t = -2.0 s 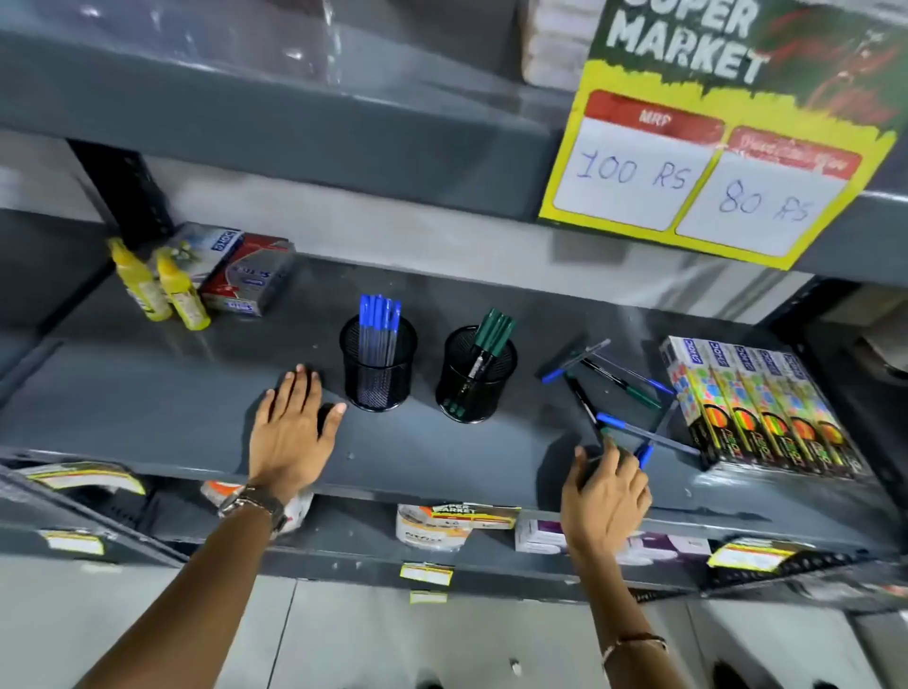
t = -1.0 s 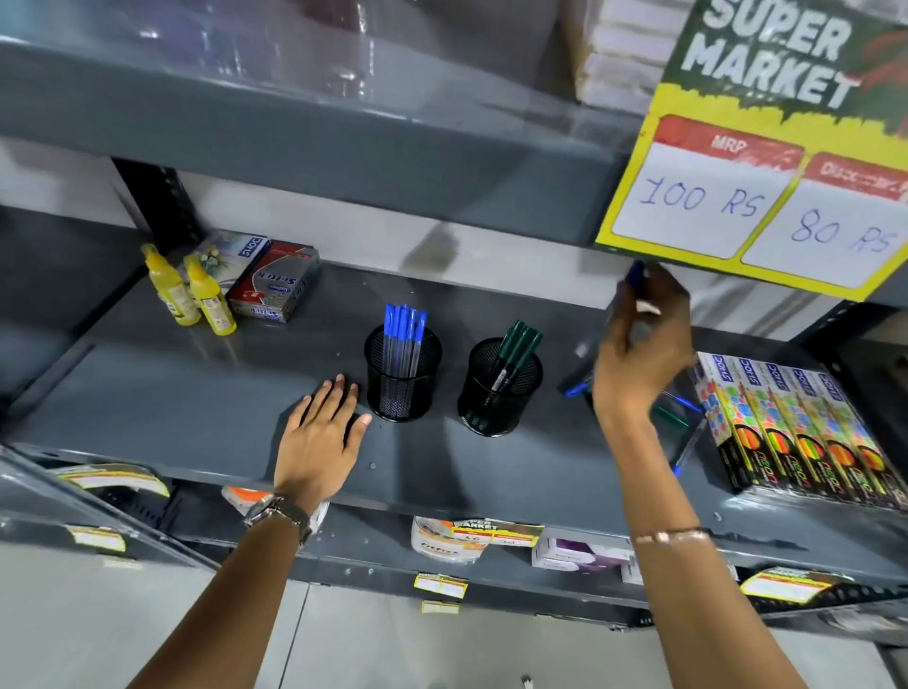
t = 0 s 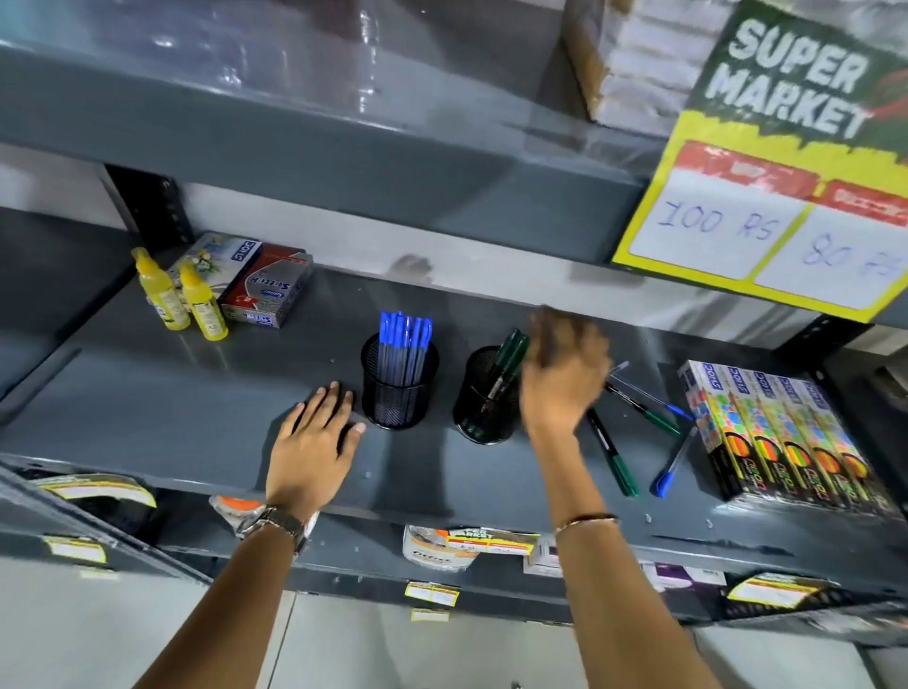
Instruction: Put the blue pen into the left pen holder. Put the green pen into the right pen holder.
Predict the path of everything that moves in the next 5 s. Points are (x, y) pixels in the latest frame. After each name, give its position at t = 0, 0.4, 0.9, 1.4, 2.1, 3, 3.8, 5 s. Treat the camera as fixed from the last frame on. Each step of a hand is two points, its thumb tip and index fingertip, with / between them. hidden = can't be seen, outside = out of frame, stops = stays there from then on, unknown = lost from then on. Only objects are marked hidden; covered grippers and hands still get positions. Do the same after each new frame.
blue pen: (614, 371) (603, 383) (575, 355) (445, 299) (417, 357) hidden hidden hidden
blue pen: (674, 460) (674, 460) (674, 460) (674, 460) (674, 460) (657, 447) (612, 358) hidden
right hand: (540, 319)/(548, 314) (569, 406)/(567, 385) (580, 355)/(586, 352) (448, 256)/(455, 259) (427, 327)/(427, 318) (624, 461)/(621, 453) (619, 333)/(642, 323) (656, 390)/(696, 387)

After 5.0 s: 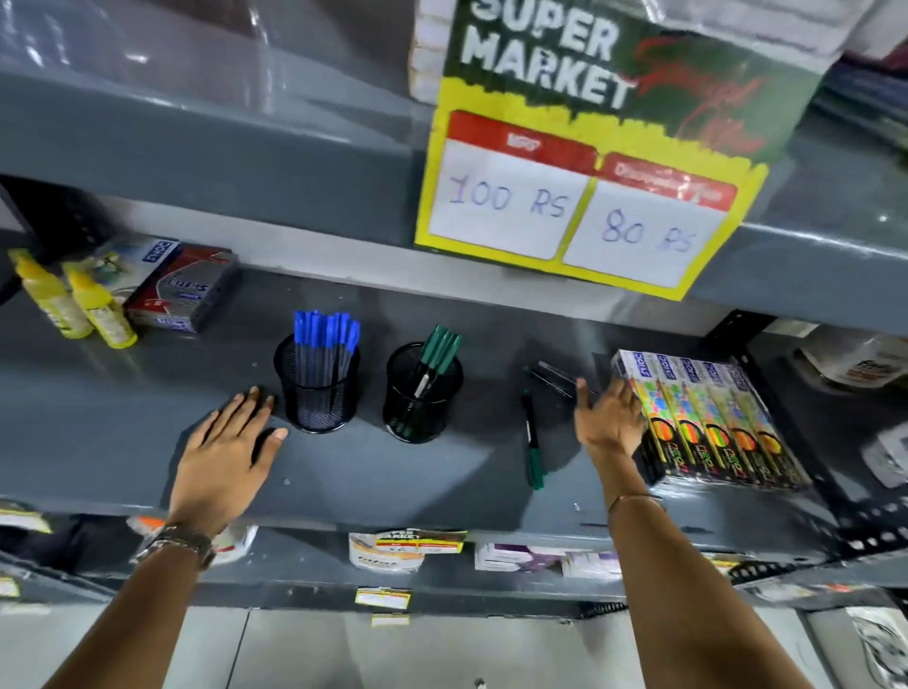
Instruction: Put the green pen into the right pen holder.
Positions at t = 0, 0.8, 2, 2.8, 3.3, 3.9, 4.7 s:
blue pen: (570, 379) (581, 408) (310, 351) hidden hidden hidden hidden
green pen: (532, 438) (532, 438) (532, 438) (527, 433) (519, 392) (441, 370) hidden
green pen: (559, 388) (559, 388) (559, 388) (559, 388) (559, 388) (559, 388) (548, 404)
right hand: (584, 380)/(623, 376) (580, 412)/(575, 403) (340, 333)/(356, 316) (523, 455)/(544, 455) (551, 370)/(575, 376) (449, 336)/(474, 346) (539, 431)/(551, 428)

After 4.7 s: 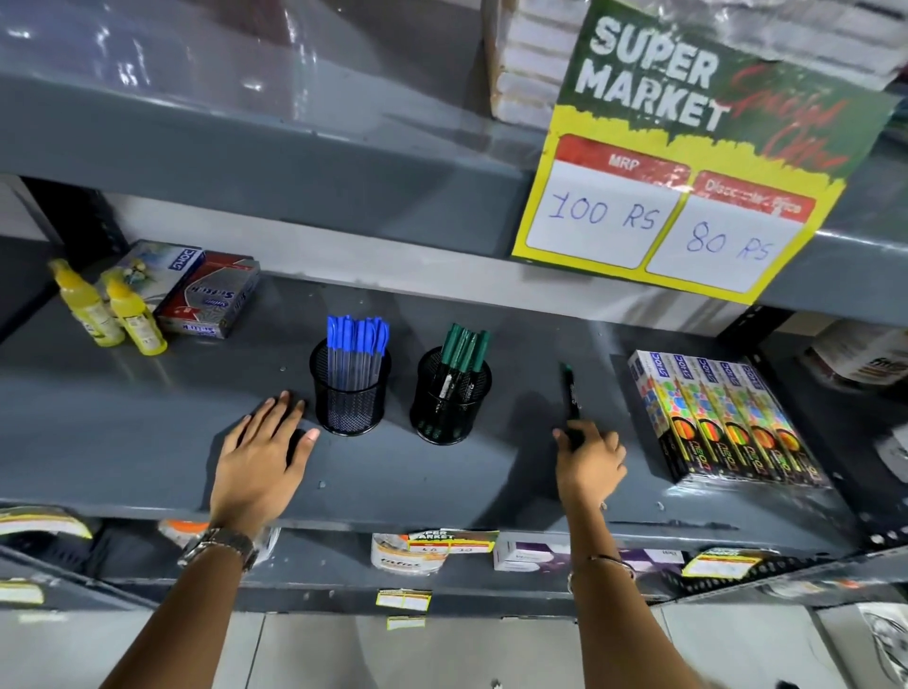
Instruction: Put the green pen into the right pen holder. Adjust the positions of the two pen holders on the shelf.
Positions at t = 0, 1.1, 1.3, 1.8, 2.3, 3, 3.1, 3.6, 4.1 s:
green pen: (573, 405) (469, 365) (468, 364) hidden hidden hidden hidden hidden hidden
black mesh holder with blue pens: (350, 388) (350, 388) (350, 388) (350, 388) (351, 386) (381, 434) (382, 438) (387, 450) (389, 450)
black mesh holder with green pens: (450, 398) (450, 398) (450, 398) (450, 398) (455, 403) (473, 445) (473, 448) (474, 452) (486, 456)
left hand: (311, 429)/(295, 408) (313, 427)/(296, 410) (313, 431)/(296, 409) (314, 434)/(296, 411) (368, 405)/(298, 344) (402, 460)/(354, 406) (401, 465)/(353, 410) (404, 477)/(350, 415) (404, 476)/(354, 415)
right hand: (563, 431)/(574, 428) (483, 335)/(490, 335) (489, 340)/(487, 328) (448, 435)/(501, 381) (434, 417)/(485, 384) (450, 463)/(501, 419) (452, 470)/(502, 423) (453, 473)/(502, 424) (463, 477)/(513, 430)

